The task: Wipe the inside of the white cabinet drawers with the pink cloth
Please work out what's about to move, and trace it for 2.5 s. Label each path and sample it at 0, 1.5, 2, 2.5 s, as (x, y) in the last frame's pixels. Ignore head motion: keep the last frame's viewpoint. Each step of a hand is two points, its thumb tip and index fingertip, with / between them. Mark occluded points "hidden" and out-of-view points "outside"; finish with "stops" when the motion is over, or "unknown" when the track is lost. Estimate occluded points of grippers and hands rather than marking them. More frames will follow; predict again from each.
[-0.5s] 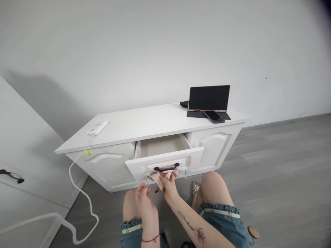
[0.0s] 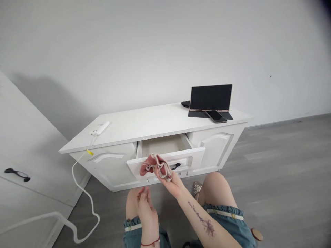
white drawer with black handle: (168, 158) (163, 146) stops
left hand: (145, 190)/(143, 190) (162, 151)/(161, 152) (162, 147)/(160, 149) (181, 180)/(185, 182)

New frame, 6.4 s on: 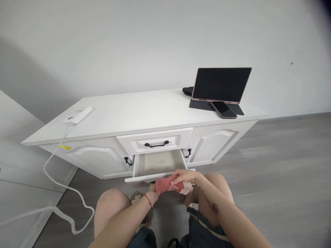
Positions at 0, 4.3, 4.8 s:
pink cloth: (171, 185) (158, 182) (155, 169)
right hand: (172, 184)/(170, 186) (160, 179)/(157, 183) (162, 172)/(154, 166)

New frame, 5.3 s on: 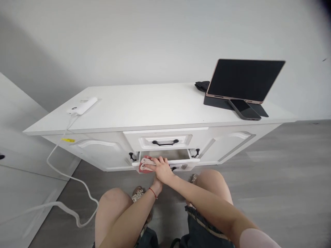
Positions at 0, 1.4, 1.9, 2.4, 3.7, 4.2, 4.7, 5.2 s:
pink cloth: (146, 165) (182, 170) (168, 170) (150, 169) (197, 181) (183, 179) (187, 179) (205, 235)
white drawer with black handle: (167, 161) (166, 163) (166, 162) (166, 162) (164, 156) stops
left hand: (166, 160)/(166, 157) (164, 169)/(163, 169) (161, 176)/(158, 172) (138, 169)/(135, 168) (161, 156)/(161, 156) (163, 156)/(161, 156) (172, 169)/(170, 167) outside/(189, 226)
right hand: (153, 168)/(143, 163) (176, 163)/(175, 163) unknown

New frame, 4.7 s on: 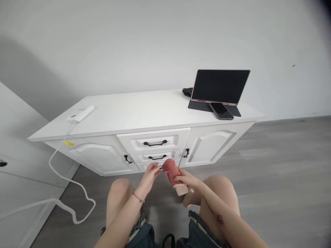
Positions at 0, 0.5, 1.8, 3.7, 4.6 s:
pink cloth: (174, 175) (177, 212) (157, 237) (155, 202) (188, 199)
left hand: (160, 167)/(159, 165) (170, 233)/(167, 207) (145, 223)/(149, 208) unknown

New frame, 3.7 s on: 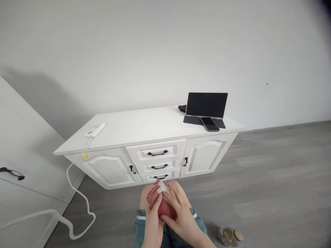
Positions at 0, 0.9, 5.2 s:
pink cloth: (161, 200) (186, 195) (139, 180)
white drawer with black handle: (157, 151) (157, 151) (160, 180)
right hand: (165, 217)/(163, 191) (189, 186)/(183, 194) (148, 182)/(140, 185)

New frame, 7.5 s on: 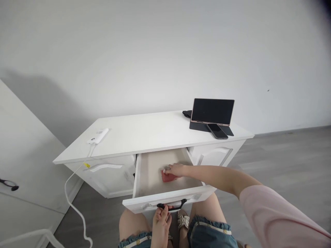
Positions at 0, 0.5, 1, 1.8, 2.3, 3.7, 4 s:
pink cloth: (168, 175) (169, 155) (172, 161) (180, 185) (192, 177) (145, 208) (187, 199)
left hand: (166, 207)/(164, 208) (167, 207)/(164, 208) (166, 206)/(164, 207) (168, 207)/(166, 208) (168, 208)/(166, 212) (157, 214)/(161, 209) (158, 212)/(164, 212)
right hand: (175, 177)/(166, 174) (173, 158)/(166, 153) (178, 166)/(170, 158) (179, 186)/(177, 189) (210, 192)/(195, 173) (158, 220)/(147, 211) (197, 208)/(188, 203)

